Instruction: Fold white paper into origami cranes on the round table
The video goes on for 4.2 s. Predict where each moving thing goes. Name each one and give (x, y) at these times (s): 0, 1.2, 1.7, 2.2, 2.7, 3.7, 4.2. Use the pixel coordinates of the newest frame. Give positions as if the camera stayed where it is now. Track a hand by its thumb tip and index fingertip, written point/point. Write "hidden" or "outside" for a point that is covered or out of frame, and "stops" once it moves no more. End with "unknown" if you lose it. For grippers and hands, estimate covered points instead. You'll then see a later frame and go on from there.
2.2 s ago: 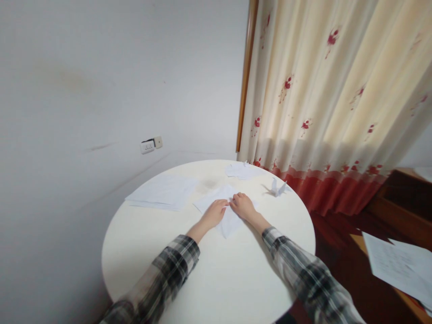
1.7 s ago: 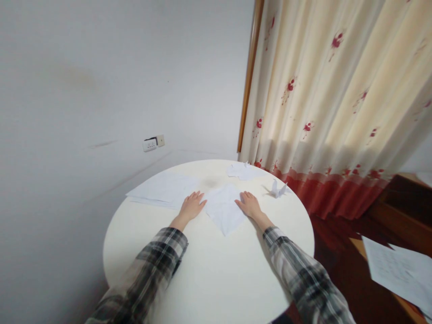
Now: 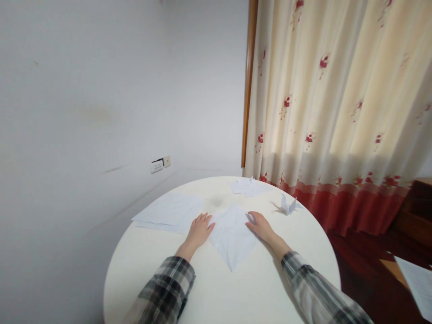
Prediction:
white square paper sheet: (233, 235) (232, 235) (231, 233) (231, 220) stops
left hand: (213, 223)/(211, 217) (213, 224)/(211, 217) (213, 223)/(209, 214) (213, 213)/(210, 208) stops
right hand: (248, 223)/(248, 213) (247, 224)/(248, 213) (255, 218)/(251, 208) (254, 215)/(255, 206) (250, 218)/(252, 215) stops

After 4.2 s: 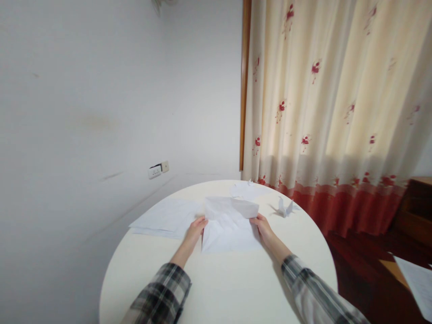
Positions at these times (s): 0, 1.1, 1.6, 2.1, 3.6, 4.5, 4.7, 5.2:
white square paper sheet: (229, 225) (231, 232) (230, 232) (229, 233) stops
left hand: (209, 221)/(210, 219) (205, 224)/(211, 223) (209, 221)/(211, 222) (209, 225)/(209, 217) (216, 231)/(214, 220) (221, 234)/(222, 223) (220, 234)/(222, 220) (223, 232)/(223, 226)
right hand: (250, 221)/(249, 217) (253, 222)/(252, 220) (255, 213)/(251, 220) (247, 224)/(249, 217) (245, 226)/(244, 223) (239, 234)/(233, 231) (239, 236)/(232, 234) (236, 237)/(232, 236)

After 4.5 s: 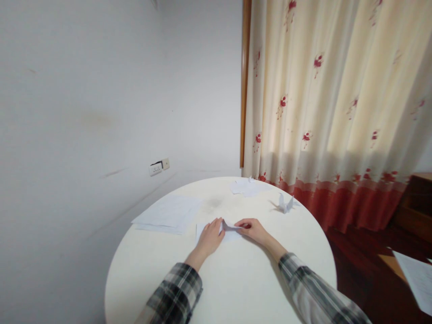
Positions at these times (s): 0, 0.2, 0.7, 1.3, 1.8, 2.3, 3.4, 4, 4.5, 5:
left hand: (223, 230)/(223, 220) (222, 230)/(224, 217) (225, 228)/(225, 222) (225, 230)/(224, 221) (224, 231)/(224, 222) (224, 231)/(226, 222) (234, 242)/(231, 225) (233, 240)/(230, 224) (232, 241)/(229, 224) (229, 234)/(232, 224)
right hand: (240, 230)/(234, 227) (241, 232)/(234, 230) (238, 233)/(234, 232) (239, 233)/(235, 226) (241, 230)/(240, 215) (236, 238)/(235, 221) (239, 230)/(238, 223) (239, 227)/(239, 218) (237, 233)/(236, 225) (235, 233)/(233, 229)

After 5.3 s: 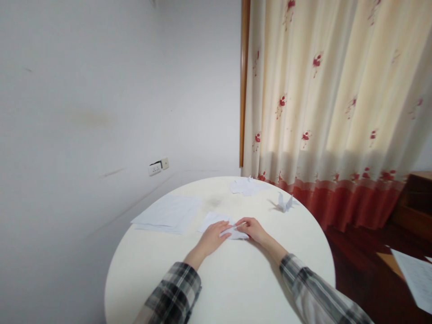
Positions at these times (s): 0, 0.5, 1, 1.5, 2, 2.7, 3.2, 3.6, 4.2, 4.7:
white square paper sheet: (229, 229) (229, 228) (221, 220) (220, 217) (224, 222) (230, 229) (234, 227) (235, 231) (233, 231) (231, 233)
left hand: (231, 234)/(233, 227) (234, 239)/(229, 223) (224, 226)/(228, 225) (214, 214)/(218, 213) (218, 214)/(223, 216) (216, 227)/(213, 229) (225, 226)/(225, 226) (225, 230)/(231, 229) (223, 229)/(227, 221) (222, 228)/(227, 223)
right hand: (237, 229)/(236, 228) (238, 228)/(236, 224) (241, 217)/(239, 218) (238, 222)/(236, 217) (236, 229)/(236, 229) (246, 225)/(246, 228) (242, 226)/(247, 217) (243, 228)/(247, 212) (245, 229)/(237, 227) (245, 233)/(235, 233)

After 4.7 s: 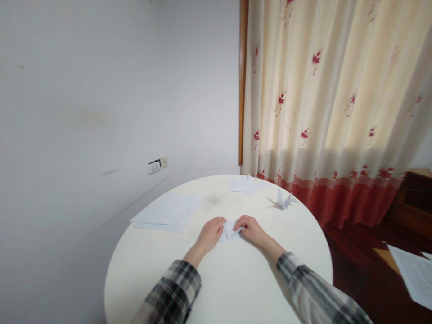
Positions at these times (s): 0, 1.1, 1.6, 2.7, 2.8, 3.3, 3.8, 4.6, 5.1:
left hand: (221, 226)/(227, 221) (229, 235)/(232, 225) (226, 230)/(228, 222) (228, 233)/(223, 219) (229, 235)/(223, 219) (230, 234)/(227, 222) (228, 227)/(227, 223) (228, 227)/(227, 223) (231, 236)/(228, 220)
right hand: (244, 231)/(234, 231) (236, 227)/(233, 228) (236, 233)/(234, 222) (240, 229)/(236, 223) (241, 228)/(237, 223) (244, 226)/(236, 224) (232, 237)/(233, 225) (235, 235)/(233, 225) (237, 226)/(233, 228)

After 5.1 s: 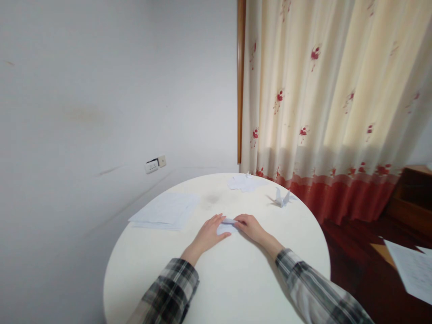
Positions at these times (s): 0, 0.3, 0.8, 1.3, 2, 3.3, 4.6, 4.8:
left hand: (229, 234)/(226, 218) (229, 232)/(226, 219) (227, 227)/(225, 219) (218, 227)/(224, 217) (217, 217)/(222, 212) (219, 220)/(220, 216) (223, 222)/(220, 210) (225, 222)/(224, 213)
right hand: (235, 223)/(231, 225) (234, 226)/(231, 224) (234, 230)/(231, 224) (235, 225)/(231, 224) (235, 227)/(232, 212) (237, 228)/(229, 217) (232, 223)/(235, 205) (233, 224)/(234, 213)

